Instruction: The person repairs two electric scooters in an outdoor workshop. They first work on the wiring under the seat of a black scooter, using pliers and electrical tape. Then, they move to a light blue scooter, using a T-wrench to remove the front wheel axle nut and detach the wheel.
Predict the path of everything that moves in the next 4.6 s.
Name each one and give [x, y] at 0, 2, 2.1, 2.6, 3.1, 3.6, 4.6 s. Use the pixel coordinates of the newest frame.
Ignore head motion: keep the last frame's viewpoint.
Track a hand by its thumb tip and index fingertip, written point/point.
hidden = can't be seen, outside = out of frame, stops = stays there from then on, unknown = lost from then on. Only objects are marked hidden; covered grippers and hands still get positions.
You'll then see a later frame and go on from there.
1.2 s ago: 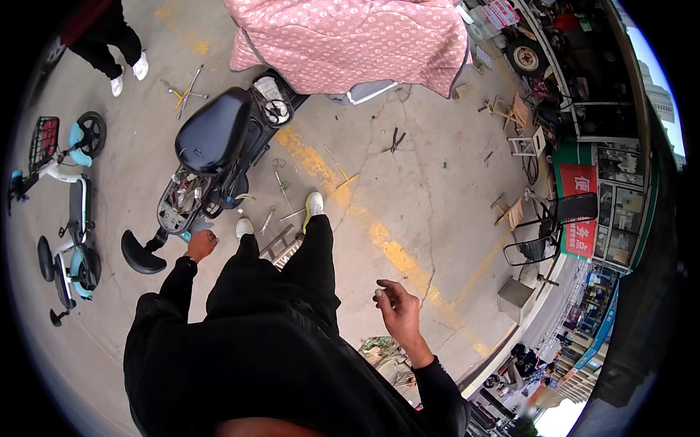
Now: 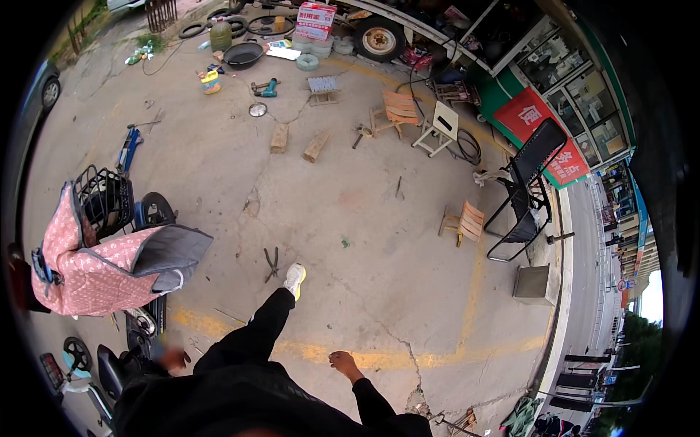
left hand: [195, 355]/[197, 348] [350, 36]/[348, 41] [353, 38]/[351, 43] [394, 46]/[395, 49] [407, 49]/[409, 51] [432, 48]/[434, 51] [416, 20]/[413, 21]
right hand: [328, 355]/[328, 357] [417, 55]/[417, 60] [417, 47]/[418, 52] [419, 21]/[417, 25] [426, 27]/[424, 26] [424, 31]/[420, 30] outside/[426, 3]

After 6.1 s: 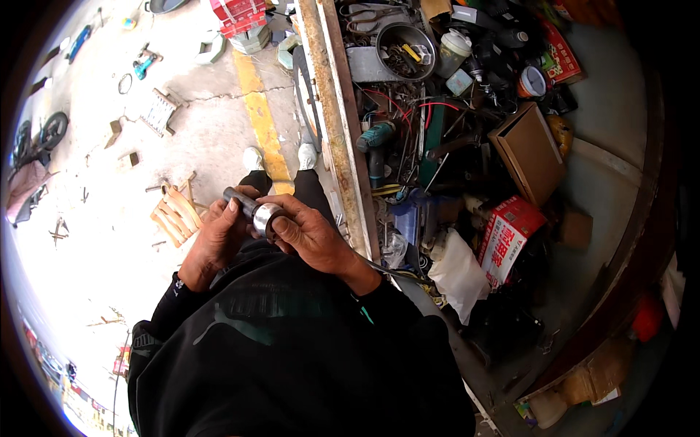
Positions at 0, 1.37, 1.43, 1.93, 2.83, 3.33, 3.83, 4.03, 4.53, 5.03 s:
ratchet wrench with dark red handle: [266, 220] [407, 237] [407, 236] [408, 197] [224, 201] [85, 183] [29, 198] [28, 216] hidden [32, 252]
long steel socket: hidden hidden hidden [400, 152] [185, 212] [80, 207] [36, 220] [33, 236] [25, 262] [30, 250]
left hand: [236, 200]/[257, 186] [385, 106]/[393, 103] [387, 106]/[393, 104] [397, 161]/[402, 142] [183, 225]/[193, 198] [80, 222]/[83, 196] [38, 222]/[33, 217] [34, 236]/[31, 232] unknown
right hand: [274, 223]/[262, 205] [408, 232]/[401, 223] [408, 231]/[401, 221] [420, 190]/[407, 177] [220, 191]/[211, 181] [74, 174]/[86, 173] [23, 194]/[35, 202] [22, 212]/[34, 218] unknown

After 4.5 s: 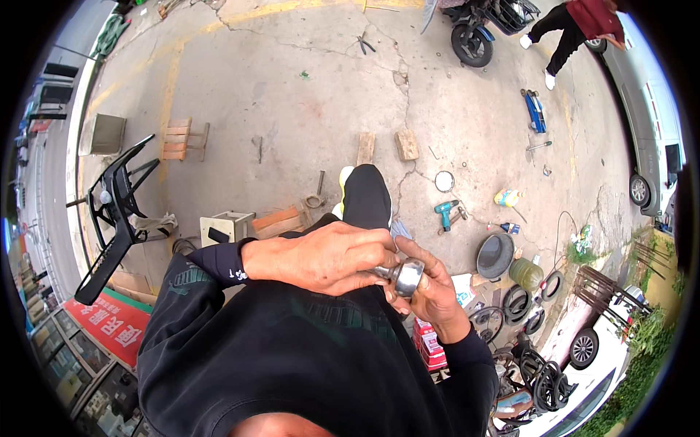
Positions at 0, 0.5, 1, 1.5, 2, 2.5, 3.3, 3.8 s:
ratchet wrench with dark red handle: [406, 280] [377, 35] [316, 9] [272, 88] [277, 107] [321, 1] [527, 7] [557, 21]
long steel socket: [378, 272] [385, 20] [328, 1] [330, 3] [332, 4] [334, 5] [524, 3] [555, 19]
dark-handled pliers: [364, 45] [364, 45] [364, 45] [364, 45] [364, 54] [419, 22] [538, 8] [564, 21]
left hand: [378, 284]/[394, 266] [360, 27]/[364, 27] outside/[324, 0] [279, 87]/[275, 91] [282, 107]/[278, 109] [334, 0]/[335, 5] [533, 3]/[531, 14] [557, 15]/[558, 23]
right hand: [424, 278]/[392, 238] [385, 27]/[384, 32] outside [366, 59]/[377, 57] [366, 61]/[373, 63] [413, 32]/[416, 38] [531, 18]/[542, 16] [558, 145]/[558, 149]

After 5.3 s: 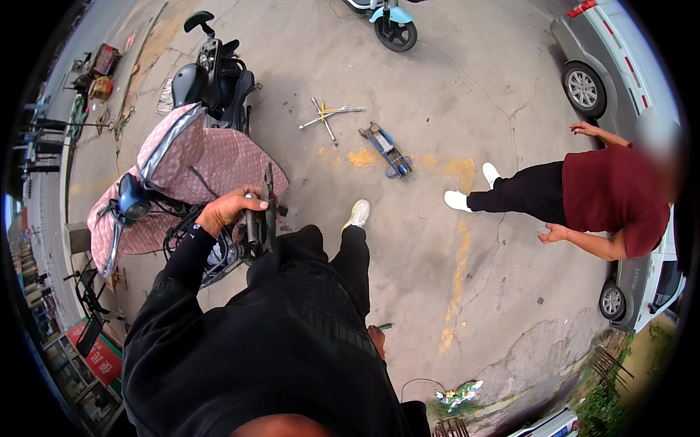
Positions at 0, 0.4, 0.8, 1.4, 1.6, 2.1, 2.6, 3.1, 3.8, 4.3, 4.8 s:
ratchet wrench with dark red handle: [245, 229] [244, 199] [263, 124] [260, 132] [273, 118] [321, 82] [296, 163] [305, 86] [434, 10] [427, 36] [421, 54]
long steel socket: [253, 227] [251, 191] [273, 113] [273, 107] [293, 94] [333, 65] [324, 70] [316, 75] outside [437, 30] [424, 44]
dark-handled pliers: [269, 208] [264, 176] [281, 113] [278, 108] [295, 95] [332, 72] [318, 146] [311, 82] [440, 9] [439, 59] [438, 63]
left hand: [263, 207]/[269, 205] [261, 172]/[264, 173] [278, 104]/[280, 111] [275, 100]/[277, 108] [294, 90]/[295, 98] [332, 67]/[328, 77] [320, 140]/[322, 149] [315, 72]/[315, 82] [446, 2]/[443, 10] [429, 27]/[428, 34] [421, 43]/[415, 50]
right hand: [373, 324]/[374, 323] [427, 235]/[425, 234] [428, 214]/[426, 217] [443, 150]/[440, 154] [453, 136]/[450, 141] [469, 145]/[466, 150] [479, 119]/[478, 123] [488, 145]/[486, 150] outside/[443, 6] [440, 56]/[442, 61] [422, 51]/[423, 51]

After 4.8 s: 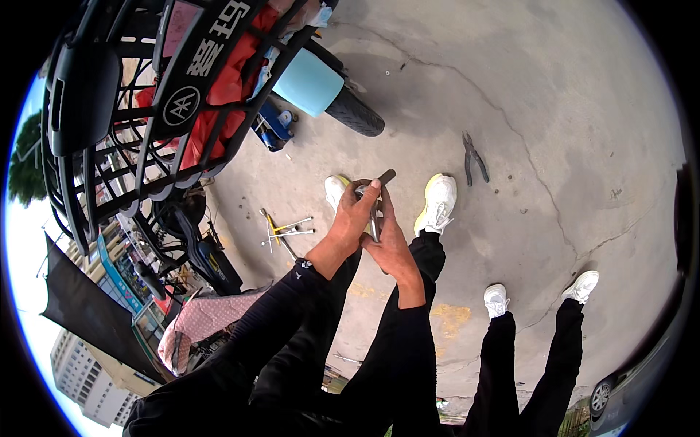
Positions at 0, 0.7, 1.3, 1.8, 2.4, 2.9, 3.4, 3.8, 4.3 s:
ratchet wrench with dark red handle: [372, 213] [399, 120] [386, 141] [377, 146] [361, 152] [347, 159] stops
long steel socket: [384, 178] [382, 70] [359, 104] [344, 133] [330, 138] [318, 142] stops
chrome cross lug wrench: [276, 235] [276, 235] [276, 235] [276, 235] [276, 235] [276, 235] [258, 267] [245, 296] [188, 321]
light blue electric scooter: [208, 87] [225, 80] [240, 83] [201, 81] [190, 61] stops
left hand: [369, 183]/[365, 185] [347, 94]/[324, 93] [276, 133]/[265, 111] [300, 143]/[286, 145] [256, 244]/[256, 236] [302, 239]/[299, 238] [275, 271]/[274, 271] [264, 298]/[259, 296] [216, 308]/[217, 302]
right hand: [362, 229]/[387, 185] [398, 70]/[397, 86] [366, 100]/[375, 112] [346, 127]/[357, 131] [331, 152]/[337, 143] [324, 237]/[326, 218] [285, 192]/[282, 181] [284, 209]/[270, 194] [232, 239]/[209, 212]

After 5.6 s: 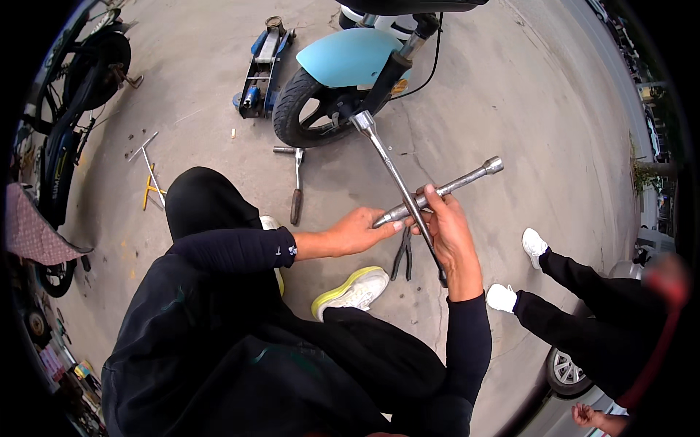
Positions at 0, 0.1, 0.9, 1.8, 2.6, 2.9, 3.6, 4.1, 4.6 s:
chrome cross lug wrench: [412, 205] [414, 208] [425, 199] [428, 187] [431, 191] [429, 214] [394, 197] [394, 193] [391, 187]
left hand: [399, 226]/[384, 236] [401, 229]/[388, 236] [413, 209]/[401, 211] [418, 201]/[403, 204] [417, 223]/[407, 210] [426, 224]/[419, 204] [381, 213]/[371, 211] [376, 208]/[367, 207] [373, 213]/[363, 203]
right hand: [432, 184]/[420, 194] [431, 186]/[421, 195] [441, 176]/[434, 184] [441, 173]/[439, 172] [433, 171]/[438, 186] [420, 199]/[430, 209] [398, 179]/[394, 201] [391, 179]/[390, 198] [388, 175]/[388, 192]

